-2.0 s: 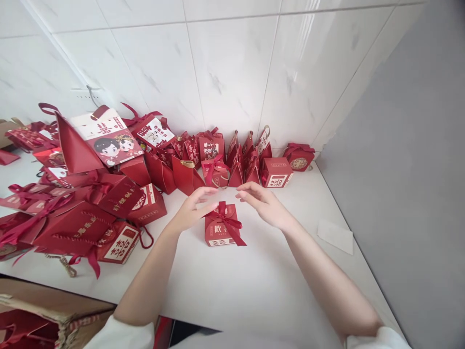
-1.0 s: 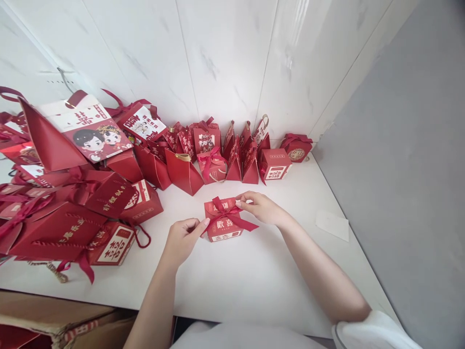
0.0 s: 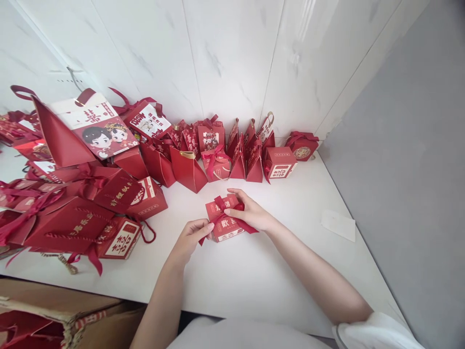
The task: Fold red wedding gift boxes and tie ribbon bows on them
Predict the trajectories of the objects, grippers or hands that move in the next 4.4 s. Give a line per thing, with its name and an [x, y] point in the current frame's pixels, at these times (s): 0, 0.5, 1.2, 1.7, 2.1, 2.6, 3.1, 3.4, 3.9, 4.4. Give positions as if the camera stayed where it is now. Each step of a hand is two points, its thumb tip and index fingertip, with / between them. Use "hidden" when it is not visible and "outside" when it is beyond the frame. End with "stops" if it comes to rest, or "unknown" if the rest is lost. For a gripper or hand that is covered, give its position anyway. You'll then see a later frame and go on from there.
small red gift box with ribbon bow: [225, 218] [225, 219] [226, 221] [224, 218] [225, 219] [222, 216] [225, 215] [230, 213] stops
left hand: [213, 224]/[207, 239] [212, 225]/[207, 240] [217, 196]/[218, 193] [217, 204]/[210, 197] [214, 206]/[214, 203] [203, 200]/[206, 195] [228, 206]/[223, 191] [230, 201]/[224, 195] [232, 203]/[226, 193] [232, 203]/[225, 188]
right hand: [224, 211]/[226, 191] [224, 214]/[227, 196] [241, 204]/[247, 213] [234, 208]/[244, 214] [237, 200]/[251, 209] [244, 190]/[249, 196] [223, 256]/[224, 254] [221, 231]/[224, 244] [228, 228]/[225, 241] [226, 236]/[227, 250]

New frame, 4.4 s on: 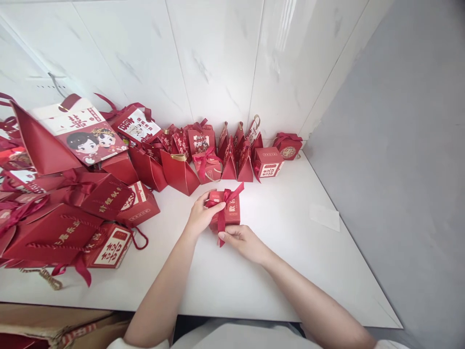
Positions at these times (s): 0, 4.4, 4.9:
small red gift box with ribbon bow: [225, 210] [213, 224] [214, 223]
left hand: [225, 202]/[218, 189] [203, 200]/[204, 202] [201, 199]/[207, 198]

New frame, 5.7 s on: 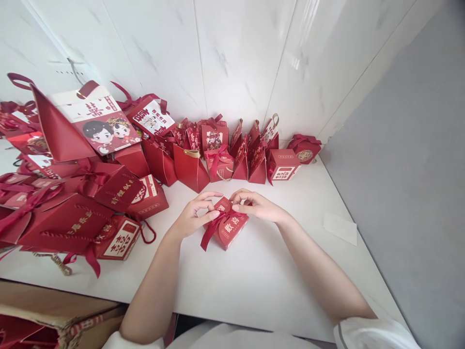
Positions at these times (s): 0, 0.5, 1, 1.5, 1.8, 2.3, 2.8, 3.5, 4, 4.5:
small red gift box with ribbon bow: [227, 223] [227, 224] [228, 222] [226, 223] [226, 222] [226, 221] [228, 223] [229, 223] [223, 212] [235, 201]
left hand: [218, 212]/[213, 221] [220, 210]/[212, 221] [219, 209]/[209, 220] [217, 211]/[206, 222] [219, 213]/[208, 222] [225, 225]/[223, 217] [232, 221]/[231, 216] [232, 217]/[229, 218] [228, 204]/[222, 206] [240, 194]/[228, 192]
right hand: [233, 207]/[234, 209] [239, 211]/[240, 214] [238, 212]/[243, 218] [237, 212]/[244, 220] [237, 212]/[244, 220] [239, 205]/[243, 218] [238, 193]/[239, 213] [238, 188]/[238, 207] [228, 214]/[224, 212] [168, 292]/[169, 287]

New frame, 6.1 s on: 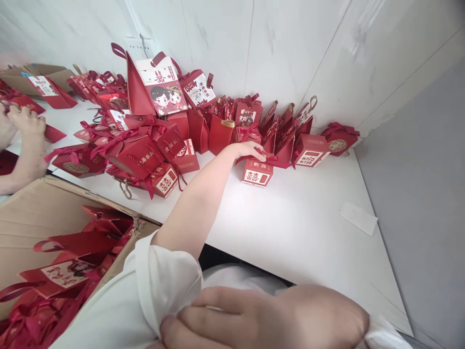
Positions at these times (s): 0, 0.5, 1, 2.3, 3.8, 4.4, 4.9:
small red gift box with ribbon bow: [258, 169] [262, 169] [261, 170] [260, 171] [261, 171] [262, 170] [258, 180]
left hand: [266, 161]/[266, 154] [270, 161]/[271, 152] [264, 159]/[264, 153] [261, 161]/[255, 170] [255, 163]/[257, 153] [269, 161]/[268, 153] [267, 170]/[259, 172]
right hand: outside outside outside [191, 304]/[168, 284] [202, 252]/[194, 245] [193, 301]/[201, 298] [269, 195]/[269, 204]

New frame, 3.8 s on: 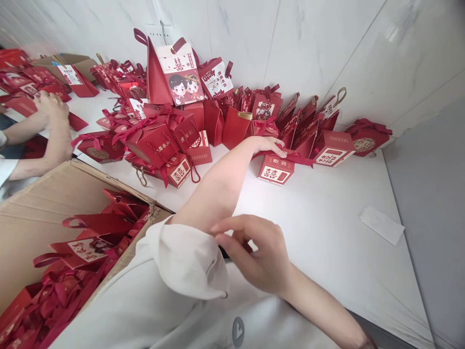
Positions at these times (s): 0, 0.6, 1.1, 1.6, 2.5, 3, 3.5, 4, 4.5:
small red gift box with ribbon bow: [277, 166] [276, 165] [272, 175] [271, 177] [264, 178] [268, 177] [259, 171] [268, 163] [268, 160]
left hand: [272, 156]/[274, 146] [285, 156]/[283, 148] [283, 164]/[274, 167] [277, 160]/[272, 166] [262, 160]/[264, 154] [255, 197]/[262, 162] [250, 184]/[246, 144] [256, 158]/[257, 158] [252, 154]/[257, 157]
right hand: [219, 241]/[210, 233] [211, 287]/[216, 285] [286, 191]/[285, 200] [291, 163]/[286, 174] [295, 166]/[284, 172] [281, 192]/[284, 161] [267, 195]/[284, 163] [276, 182]/[282, 161] [279, 180]/[289, 162]

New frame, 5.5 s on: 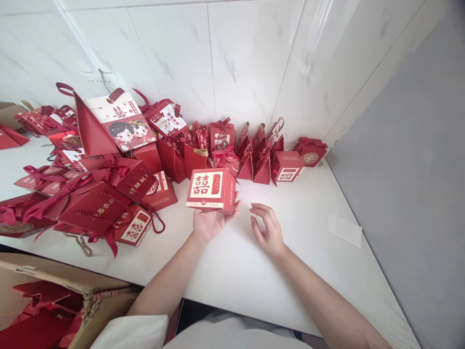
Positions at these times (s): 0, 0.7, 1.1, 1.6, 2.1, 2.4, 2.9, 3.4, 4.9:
small red gift box with ribbon bow: [211, 190] [231, 194] [232, 192] [251, 200] [239, 205] [238, 207] [230, 208] [226, 209] [233, 211]
left hand: [211, 195]/[230, 189] [220, 198]/[242, 195] [220, 197]/[240, 196] [228, 201]/[229, 188] unknown
right hand: [255, 220]/[251, 210] [243, 231]/[245, 209] [243, 228]/[247, 204] [264, 217]/[253, 198] [245, 232]/[264, 203] [254, 232]/[259, 205] [255, 226]/[258, 208] [255, 215]/[257, 194] [234, 228]/[243, 186]

